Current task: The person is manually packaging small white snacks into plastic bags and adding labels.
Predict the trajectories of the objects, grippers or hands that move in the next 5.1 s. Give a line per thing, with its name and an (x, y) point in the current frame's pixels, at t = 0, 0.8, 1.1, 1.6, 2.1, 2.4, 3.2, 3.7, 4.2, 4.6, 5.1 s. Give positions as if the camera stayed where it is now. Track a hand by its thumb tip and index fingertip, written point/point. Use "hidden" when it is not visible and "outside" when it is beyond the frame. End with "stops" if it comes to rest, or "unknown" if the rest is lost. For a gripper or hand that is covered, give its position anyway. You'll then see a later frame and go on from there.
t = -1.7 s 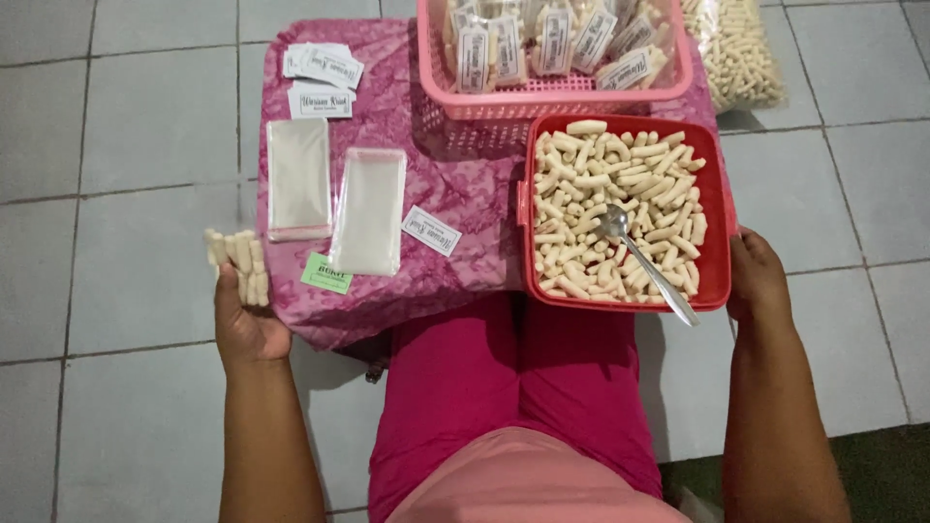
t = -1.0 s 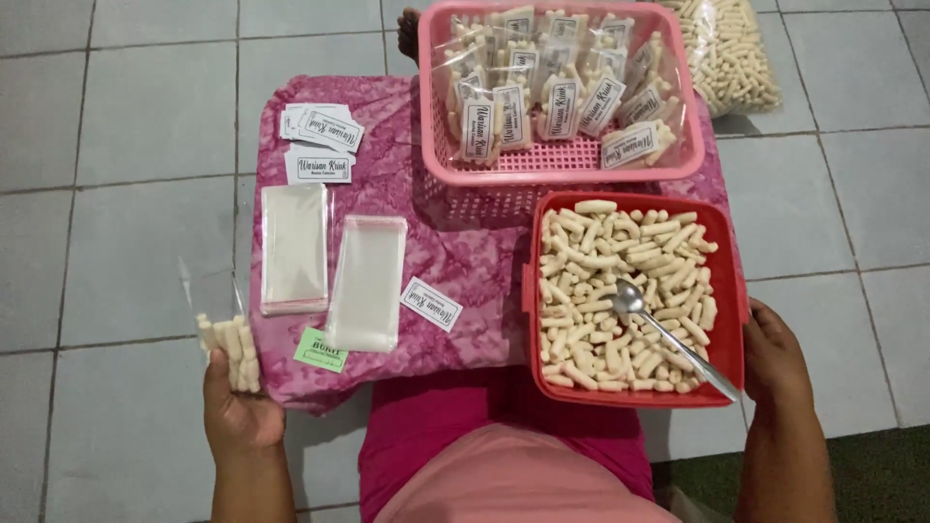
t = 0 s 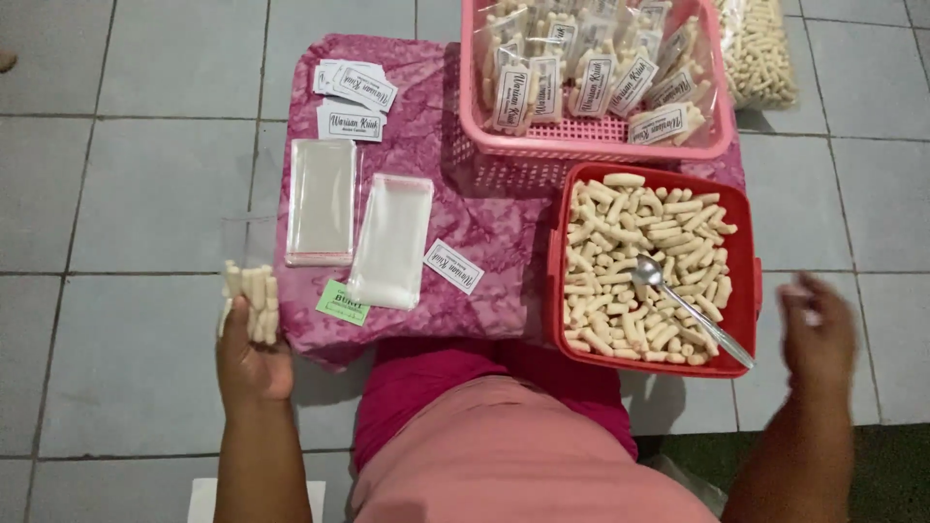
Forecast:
small clear bag of white snacks: (251, 299) (359, 309) (366, 298) (380, 296) (389, 297) (413, 314) (524, 309) stops
white printed paper label: (453, 266) (446, 261) (443, 259) (450, 272) (464, 271) (533, 232) (649, 240) (673, 247) (656, 253) (733, 231) (668, 242)
left hand: (240, 304)/(251, 286) (343, 314)/(353, 286) (354, 291)/(355, 302) (367, 297)/(375, 287) (381, 297)/(384, 285) (409, 309)/(411, 274) (539, 343)/(538, 278) (518, 347)/(521, 282) (534, 348)/(530, 285) (517, 333)/(520, 278) (521, 339)/(522, 280)
right hand: (785, 290)/(802, 281) (454, 258)/(448, 248) (471, 257)/(447, 248) (471, 282)/(428, 245) (468, 271)/(452, 264) (546, 228)/(547, 193) (682, 255)/(705, 212) (712, 258)/(752, 222) (677, 265)/(713, 235) (765, 243)/(823, 231) (694, 252)/(736, 231)

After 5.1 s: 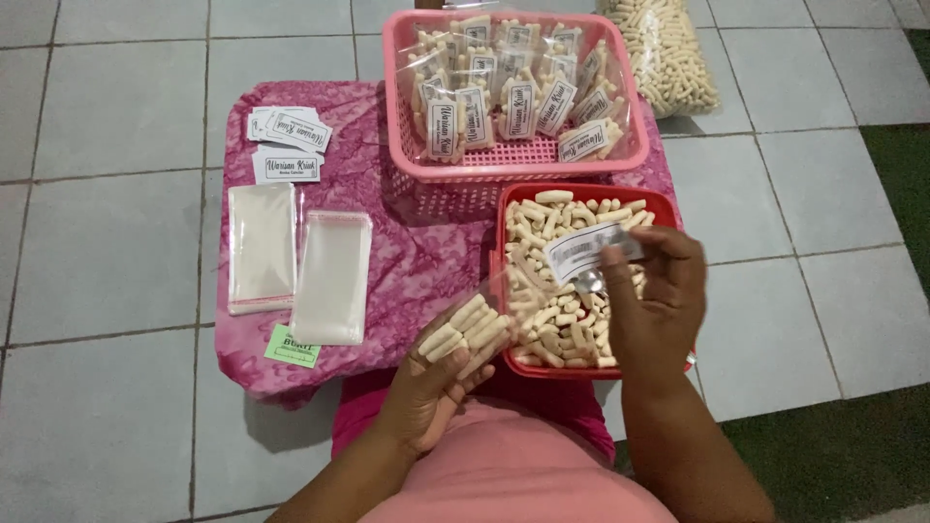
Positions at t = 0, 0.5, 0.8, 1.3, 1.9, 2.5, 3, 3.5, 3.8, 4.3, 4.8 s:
white printed paper label: (593, 251) (562, 268) (556, 289) (541, 304) (536, 315) (542, 312) (541, 319) (527, 317) (515, 328) (499, 341) (490, 346)
left hand: (469, 360)/(469, 303) (467, 358)/(468, 304) (469, 356)/(464, 308) (471, 359)/(470, 309) (484, 360)/(471, 312) (488, 358)/(473, 312) (489, 358)/(476, 313) (459, 335)/(474, 306) (454, 330)/(479, 306) (436, 323)/(479, 302) (436, 324)/(483, 304)
right hand: (608, 259)/(639, 235) (582, 273)/(603, 246) (577, 296)/(589, 262) (582, 302)/(578, 300) (600, 309)/(557, 324) (595, 293)/(553, 303) (601, 303)/(549, 329) (600, 327)/(554, 327) (587, 332)/(543, 333) (585, 340)/(543, 338) (575, 349)/(540, 344)

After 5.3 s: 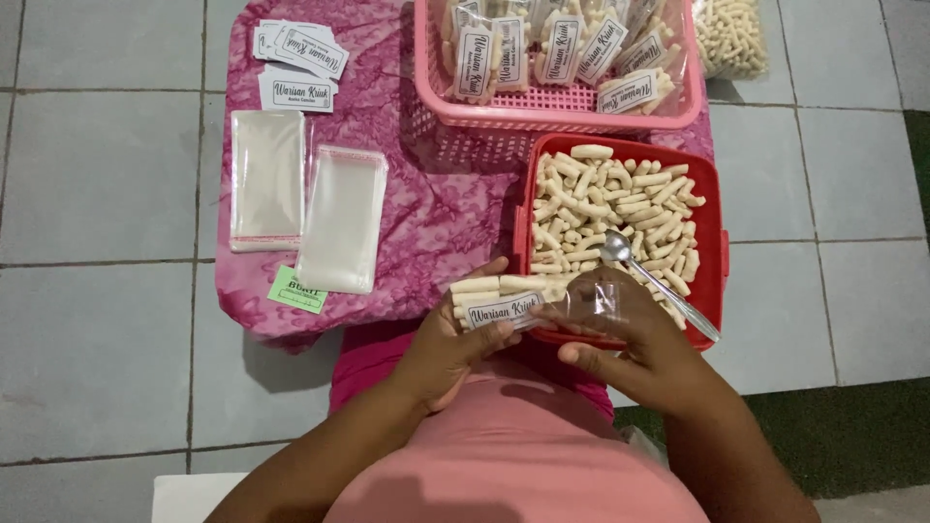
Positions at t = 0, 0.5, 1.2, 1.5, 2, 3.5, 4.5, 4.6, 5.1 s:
small clear bag of white snacks: (497, 302) (496, 302) (495, 308) (513, 324) (540, 314) (514, 336) (516, 345) stops
left hand: (508, 327)/(498, 264) (503, 322)/(498, 267) (497, 320)/(498, 273) (501, 329)/(522, 279) (528, 383)/(522, 277) (512, 341)/(517, 301) (487, 317)/(490, 298) (501, 322)/(508, 301) (502, 323)/(520, 306)
right hand: (558, 355)/(539, 312) (555, 337)/(552, 321) (580, 344)/(579, 310) (587, 356)/(576, 335) (567, 345)/(572, 323) (549, 327)/(545, 314) (555, 318)/(553, 304) (553, 318)/(551, 305) (552, 318)/(541, 307)

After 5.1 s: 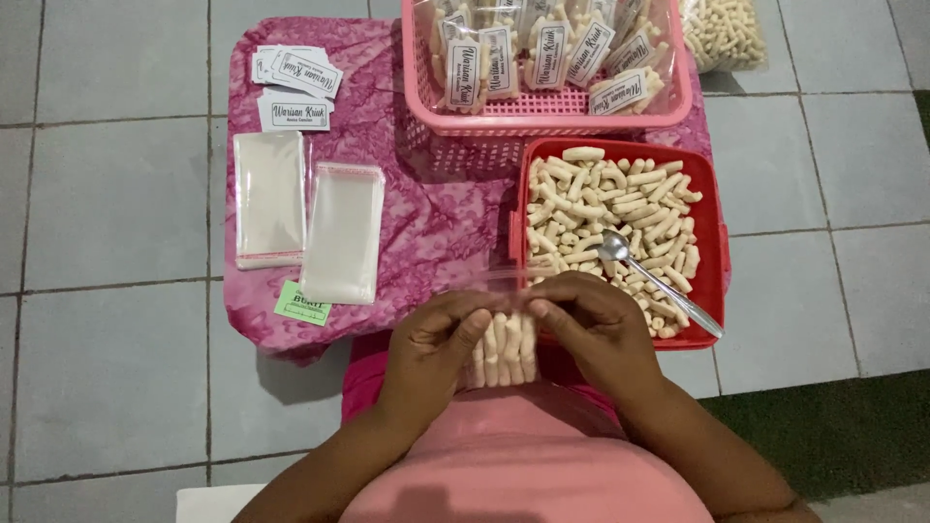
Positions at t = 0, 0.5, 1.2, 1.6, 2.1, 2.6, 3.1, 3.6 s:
small clear bag of white snacks: (500, 344) (499, 361) (492, 404) (493, 397) (475, 403) (492, 385) (494, 368) (500, 349)
white printed paper label: hidden hidden hidden hidden hidden (496, 406) (494, 389) (507, 368)
left hand: (487, 321)/(504, 303) (474, 327)/(487, 309) (445, 363)/(464, 369) (484, 399)/(488, 335) (475, 377)/(499, 315) (446, 339)/(453, 298) (474, 357)/(472, 343) (493, 371)/(486, 330)
right hand: (537, 313)/(526, 303) (535, 322)/(528, 305) (528, 379)/(517, 380) (548, 400)/(524, 387) (501, 393)/(483, 357) (509, 391)/(506, 350) (508, 378)/(492, 344) (516, 356)/(507, 323)

